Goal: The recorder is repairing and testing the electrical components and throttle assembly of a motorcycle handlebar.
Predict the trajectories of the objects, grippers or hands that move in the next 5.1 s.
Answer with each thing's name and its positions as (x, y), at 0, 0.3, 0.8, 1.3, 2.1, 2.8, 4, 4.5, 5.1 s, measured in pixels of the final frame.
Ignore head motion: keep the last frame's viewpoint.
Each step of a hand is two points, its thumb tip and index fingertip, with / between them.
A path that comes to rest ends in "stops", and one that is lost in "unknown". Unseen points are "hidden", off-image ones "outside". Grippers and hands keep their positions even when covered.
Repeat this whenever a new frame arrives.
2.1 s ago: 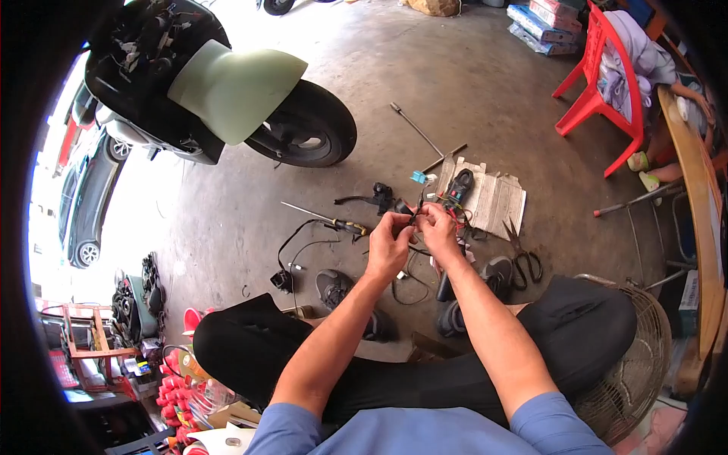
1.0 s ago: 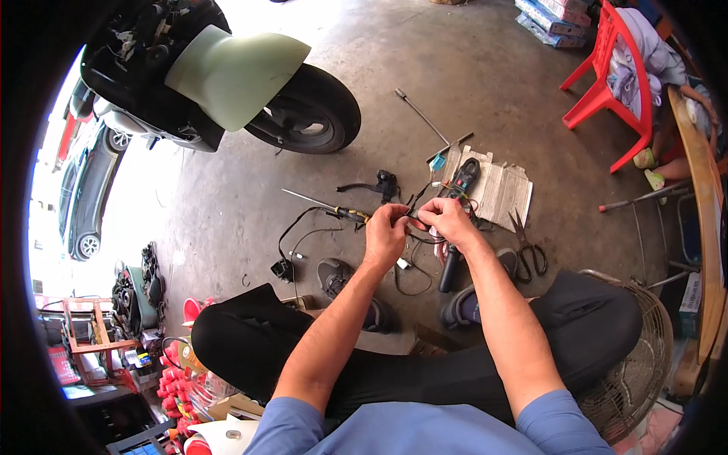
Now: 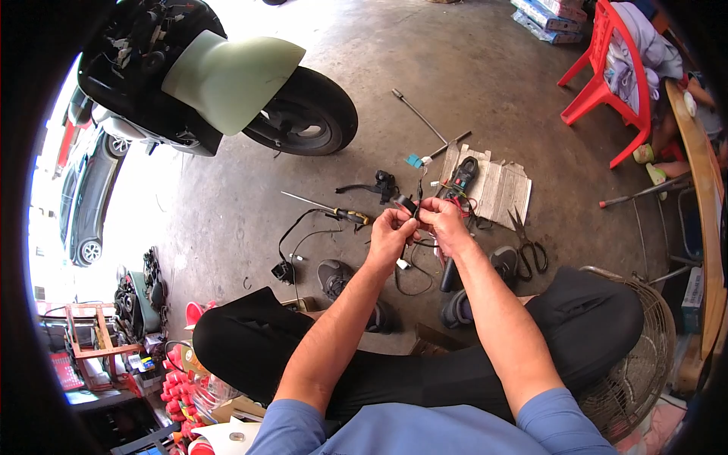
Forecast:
black electrical tape roll: (406, 205) (409, 207) (405, 207) (413, 225) (398, 232) (397, 234) (412, 220) (411, 214) (424, 232)
wire harness with blue and white connectors: (417, 206) (419, 206) (415, 204) (416, 201) (402, 210) (397, 211) (414, 213) (420, 219) (419, 216)
left hand: (415, 220)/(410, 218) (414, 219)/(409, 217) (414, 219)/(410, 217) (403, 219)/(402, 212) (397, 218)/(398, 221) (404, 218)/(400, 224) (410, 225)/(409, 217) stops
right hand: (420, 209)/(415, 207) (420, 210)/(414, 205) (420, 211)/(409, 204) (409, 211)/(406, 207) (408, 223)/(407, 220) (406, 228)/(408, 226) (417, 224)/(419, 219) (422, 223)/(417, 216) (426, 203)/(420, 199)

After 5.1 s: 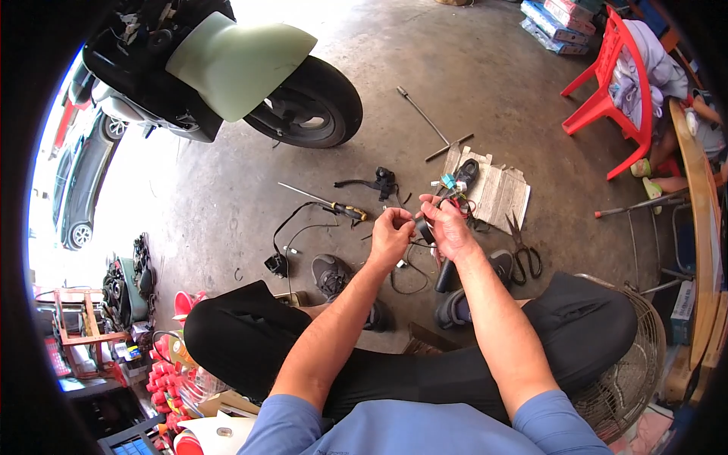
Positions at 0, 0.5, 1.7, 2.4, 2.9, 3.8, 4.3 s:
black electrical tape roll: (424, 231) (418, 228) (413, 212) (415, 221) (414, 214) (426, 216) (422, 228)
left hand: (413, 222)/(409, 217) (411, 221)/(407, 220) (412, 229)/(411, 232) (407, 227)/(402, 223) (413, 228)/(412, 231) (413, 224)/(418, 226) (404, 221)/(406, 218)
right hand: (429, 203)/(422, 198) (420, 226)/(422, 224) (423, 216)/(419, 212) (418, 225)/(421, 226) (422, 221)/(424, 217) (429, 208)/(423, 199) (425, 209)/(423, 220)

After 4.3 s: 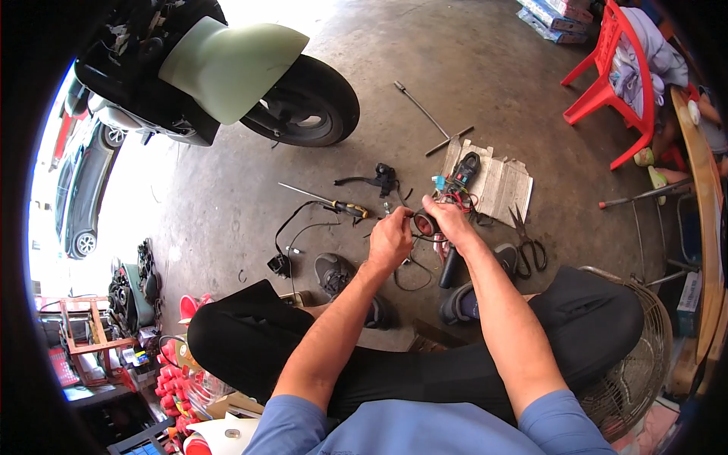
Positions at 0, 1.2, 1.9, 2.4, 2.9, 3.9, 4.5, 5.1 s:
black electrical tape roll: (423, 224) (417, 209) (397, 216) (405, 227) (414, 219) (413, 210) (415, 202) (421, 221)
wire harness with blue and white connectors: (413, 213) (426, 209) (406, 206) (405, 206) (412, 207) (416, 204) (429, 208) (419, 211)
left hand: (405, 218)/(407, 215) (421, 222)/(417, 223) (396, 220)/(394, 217) (402, 212)/(399, 216) (401, 215)/(398, 221) (415, 218)/(409, 223) (422, 219)/(419, 225) (413, 224)/(408, 222)
right hand: (426, 204)/(424, 216) (426, 215)/(416, 206) (405, 204)/(414, 217) (411, 214)/(415, 217) (415, 216)/(419, 215) (421, 211)/(419, 208) (428, 213)/(421, 203) (423, 209)/(422, 199)

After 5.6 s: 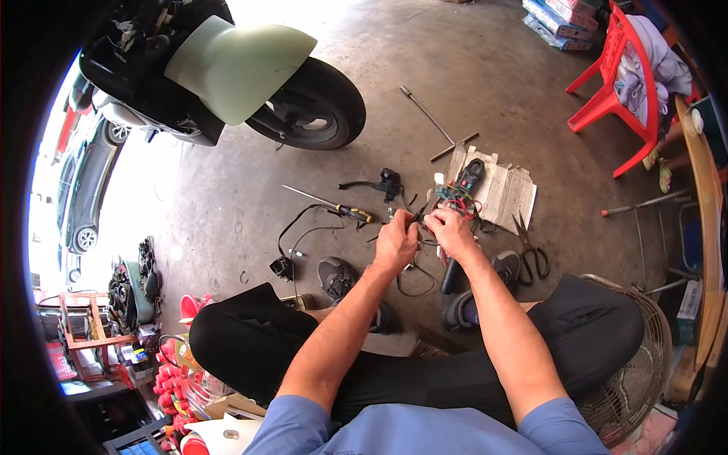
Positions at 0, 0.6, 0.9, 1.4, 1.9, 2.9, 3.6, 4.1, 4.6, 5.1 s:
left hand: (415, 222)/(411, 222) (418, 220)/(413, 223) (422, 225)/(416, 228) (428, 228)/(428, 231) (413, 230)/(411, 232) (414, 219)/(412, 231) (418, 231)/(420, 239) (413, 228)/(408, 229) (419, 223)/(416, 230) (428, 225)/(432, 236)
right hand: (426, 217)/(429, 225) (429, 218)/(431, 217) (430, 219)/(429, 216) (431, 214)/(421, 211) (412, 227)/(421, 221) (423, 219)/(425, 219) (423, 212)/(415, 210) (419, 221)/(419, 212) (429, 221)/(429, 218) (431, 217)/(431, 213)

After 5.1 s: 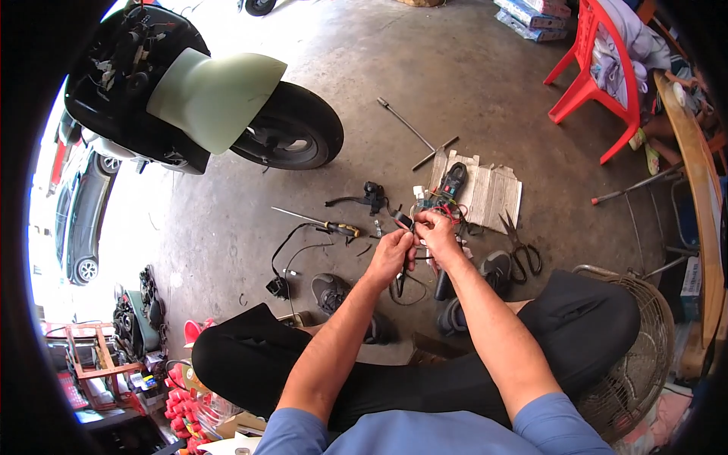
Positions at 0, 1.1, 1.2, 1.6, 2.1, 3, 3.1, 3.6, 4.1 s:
black electrical tape roll: (404, 221) (406, 235) (408, 235) (408, 239) (409, 242) (434, 255) (433, 246) (412, 230) (426, 228)
wire harness with blue and white connectors: (413, 226) (402, 230) (403, 231) (400, 234) (401, 237) (379, 217) (375, 219) (393, 234) (391, 239)
left hand: (412, 235)/(417, 245) (398, 236)/(397, 234) (399, 236)/(398, 235) (398, 235)/(393, 236) (398, 238)/(395, 238) (383, 216)/(386, 220) (381, 217)/(383, 222) (397, 236)/(398, 238) (389, 243)/(392, 240)
right hand: (415, 226)/(415, 222) (411, 236)/(414, 237) (412, 237)/(415, 236) (406, 244)/(408, 237) (406, 247)/(408, 240) (433, 237)/(433, 238) (434, 230)/(432, 232) (407, 219)/(407, 218) (422, 211)/(421, 212)

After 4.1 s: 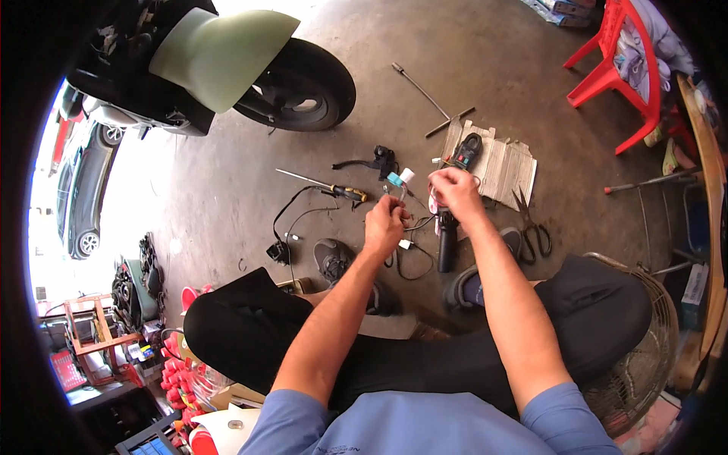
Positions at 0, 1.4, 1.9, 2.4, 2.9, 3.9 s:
black electrical tape roll: (438, 196) (478, 223) (477, 237) (449, 252) (441, 233) (450, 213)
wire harness with blue and white connectors: (400, 205) (345, 223) (347, 229) stops
black brake lever with cable: (382, 160) (382, 160) (382, 160) (383, 163) (380, 165) (374, 180)
left hand: (398, 209)/(401, 206) (356, 223)/(349, 219) (414, 219)/(422, 205) (405, 205)/(407, 204) (414, 218)/(416, 214) (417, 181)/(420, 178)
right hand: (436, 177)/(433, 179) (476, 204)/(475, 209) (478, 219)/(475, 218) (443, 235)/(454, 233) (438, 204)/(437, 210) (452, 199)/(445, 189)

